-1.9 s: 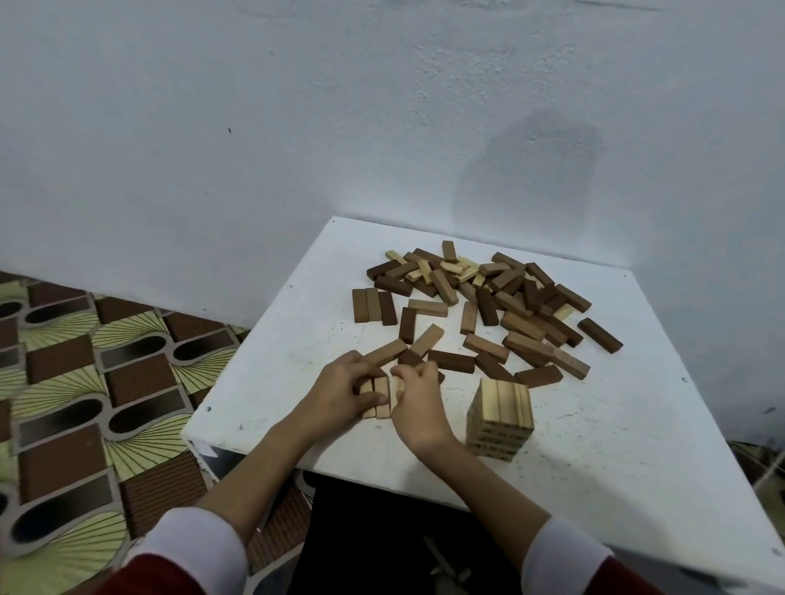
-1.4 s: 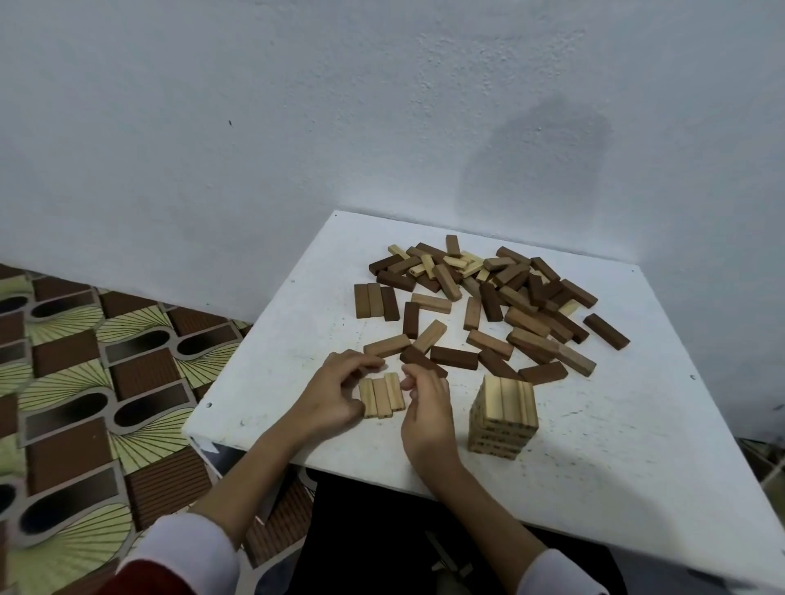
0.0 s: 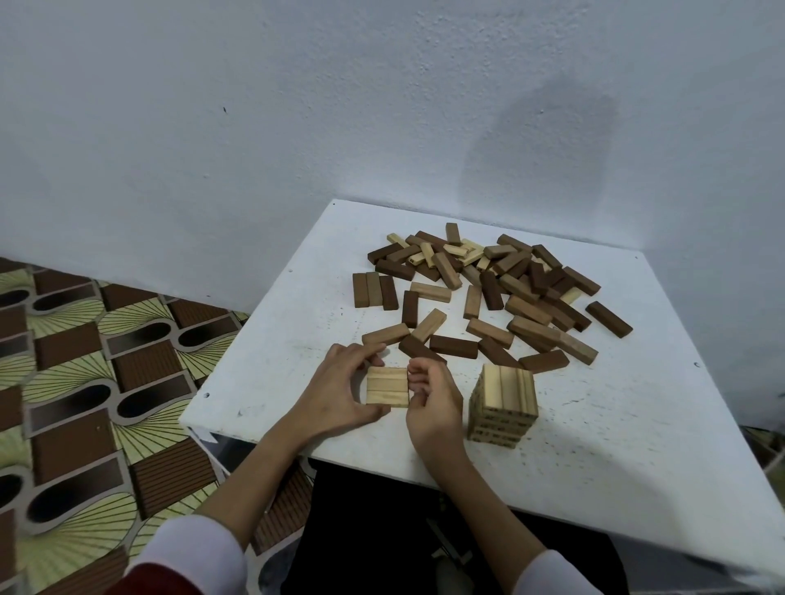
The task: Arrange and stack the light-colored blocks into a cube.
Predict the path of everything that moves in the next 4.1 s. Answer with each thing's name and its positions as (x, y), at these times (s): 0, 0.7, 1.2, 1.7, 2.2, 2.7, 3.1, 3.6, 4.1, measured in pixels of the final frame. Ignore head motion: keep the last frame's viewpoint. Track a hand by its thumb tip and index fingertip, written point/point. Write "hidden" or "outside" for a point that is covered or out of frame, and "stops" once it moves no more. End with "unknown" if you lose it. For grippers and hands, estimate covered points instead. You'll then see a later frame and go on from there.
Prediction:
set of three light wooden blocks: (388, 386) (388, 328) (507, 354) (514, 386) stops
left hand: (391, 405)/(390, 344) (392, 354)/(381, 281) (509, 380)/(509, 290) (525, 412)/(523, 321) (519, 415)/(521, 321) (528, 407)/(507, 321) (510, 368)/(494, 351) (495, 380)/(492, 345) (494, 403)/(486, 346)
right hand: (422, 396)/(410, 363) (401, 351)/(398, 300) (513, 380)/(516, 309) (520, 410)/(523, 344) (511, 412)/(516, 339) (515, 405)/(530, 333) (579, 380)/(536, 353) (533, 388)/(529, 355) (518, 403)/(532, 354)

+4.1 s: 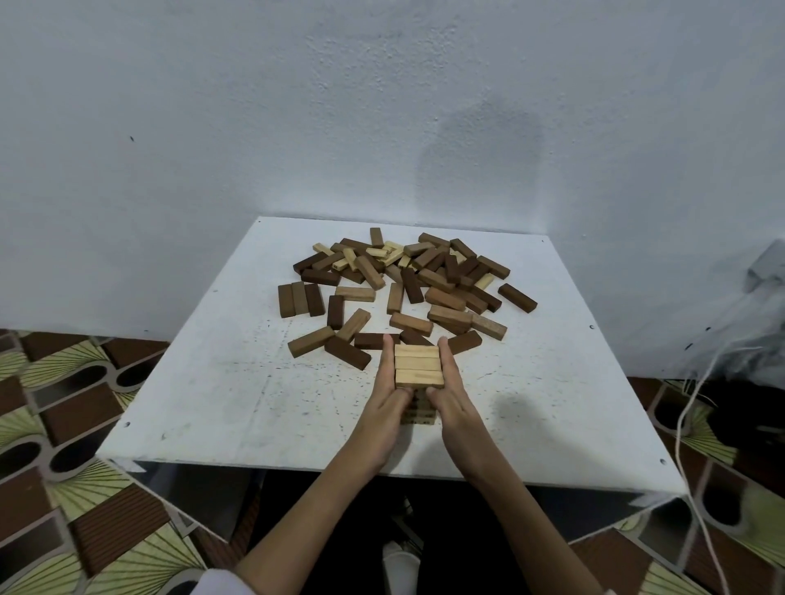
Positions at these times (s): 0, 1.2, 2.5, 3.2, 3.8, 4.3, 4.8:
left hand: (406, 385)/(396, 335) (404, 389)/(396, 340) (407, 386)/(394, 336) (405, 405)/(400, 343) (370, 383)/(369, 319) (315, 279)/(335, 269) (348, 266)/(349, 254)
right hand: (427, 382)/(437, 336) (425, 387)/(438, 341) (427, 383)/(437, 335) (429, 390)/(439, 341) (453, 391)/(458, 320) (384, 269)/(373, 266) (351, 266)/(339, 236)

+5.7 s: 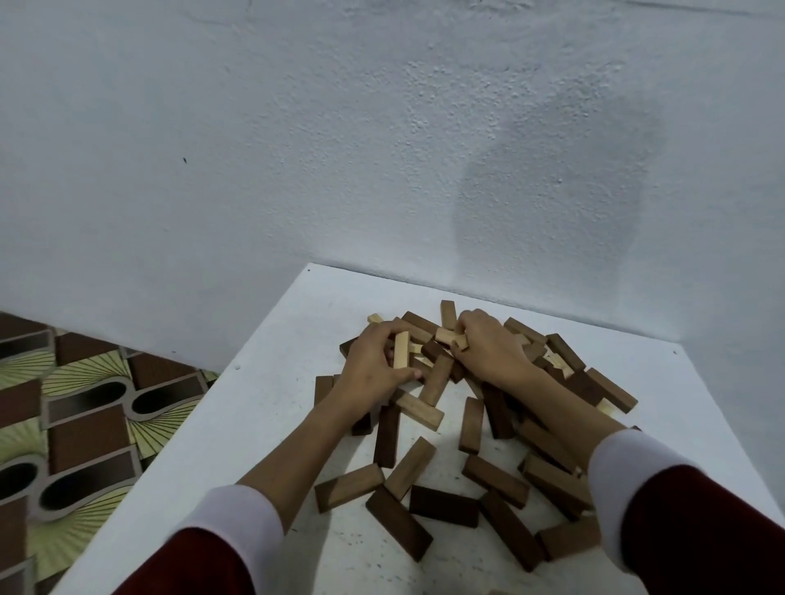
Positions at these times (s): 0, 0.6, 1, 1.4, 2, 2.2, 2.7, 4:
set of three light wooden blocks: (402, 350) (472, 361) (472, 443) (338, 575) (333, 585) (328, 590) outside outside
left hand: (424, 369)/(418, 329) (488, 397)/(467, 328) (494, 482)/(484, 384) (369, 585)/(351, 507) outside/(340, 517) outside/(340, 515) outside/(340, 512) outside/(345, 521)
right hand: (450, 337)/(460, 331) (464, 363)/(456, 368) (448, 432)/(450, 428) (323, 551)/(351, 552) (378, 566)/(364, 526) (375, 587)/(362, 545) outside/(349, 524) outside/(346, 529)

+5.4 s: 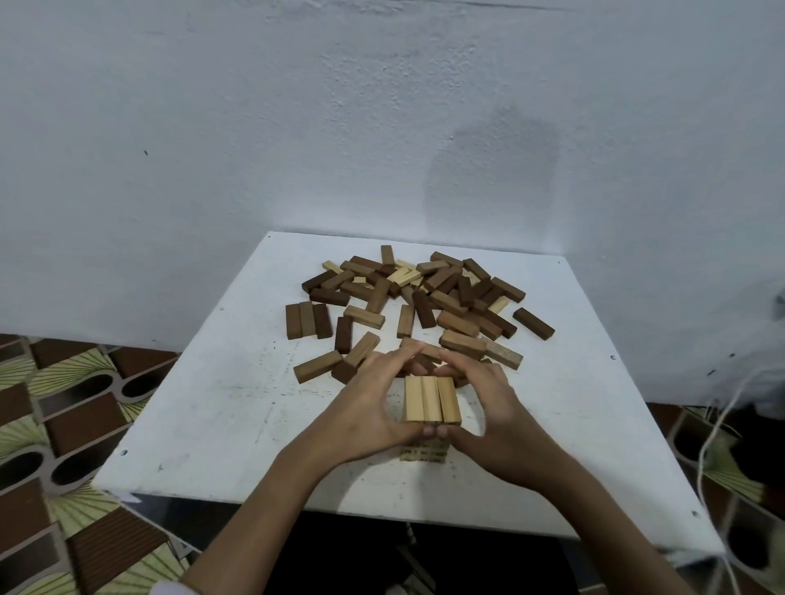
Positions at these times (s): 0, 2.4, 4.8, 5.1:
left hand: (435, 430)/(430, 339) (414, 437)/(398, 351) (364, 352)/(380, 331) (348, 305)/(349, 289)
right hand: (436, 424)/(431, 349) (457, 386)/(456, 355) (493, 354)/(476, 330) (430, 298)/(429, 264)

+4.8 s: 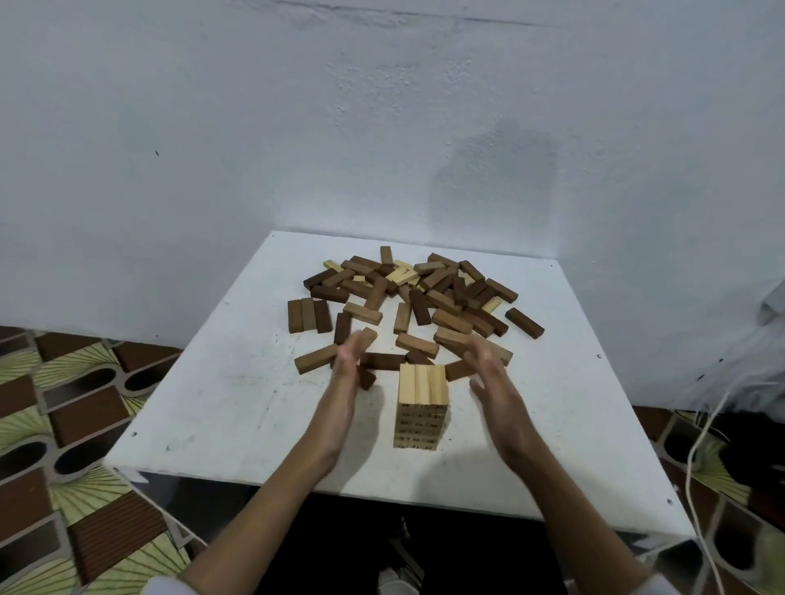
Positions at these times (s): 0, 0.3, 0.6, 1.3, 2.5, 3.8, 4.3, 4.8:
set of three light wooden blocks: hidden hidden hidden hidden (349, 272) (308, 396) (310, 401) (314, 401)
left hand: (361, 337)/(376, 322) (347, 299)/(349, 284) (345, 285)/(356, 278) (358, 273)/(366, 276) (349, 295)/(338, 270) (286, 405)/(301, 367) (312, 418)/(312, 360) (319, 419)/(311, 359)
right hand: (480, 343)/(466, 323) (424, 294)/(424, 262) (405, 275)/(394, 260) (416, 267)/(411, 261) (335, 260)/(334, 267) (340, 397)/(323, 370) (350, 403)/(330, 368) (349, 399)/(337, 373)

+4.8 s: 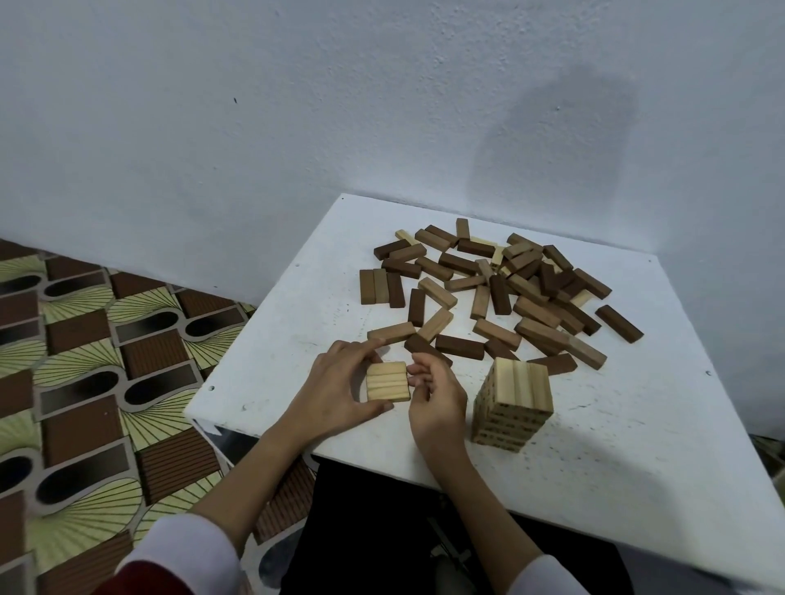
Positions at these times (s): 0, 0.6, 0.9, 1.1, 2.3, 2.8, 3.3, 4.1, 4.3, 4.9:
set of three light wooden blocks: (388, 382) (387, 382) (387, 381) (387, 382) (467, 324) (508, 370) stops
left hand: (394, 402)/(388, 338) (393, 402)/(387, 339) (395, 402)/(388, 341) (395, 402)/(389, 340) (472, 357)/(474, 262) (529, 401)/(535, 308) (529, 415)/(528, 312) (542, 402)/(519, 315) unknown
right hand: (423, 384)/(412, 355) (422, 382)/(411, 355) (422, 382)/(411, 356) (422, 383)/(411, 357) (489, 354)/(489, 283) (531, 404)/(533, 339) (535, 413)/(534, 337) (535, 398)/(541, 332) unknown

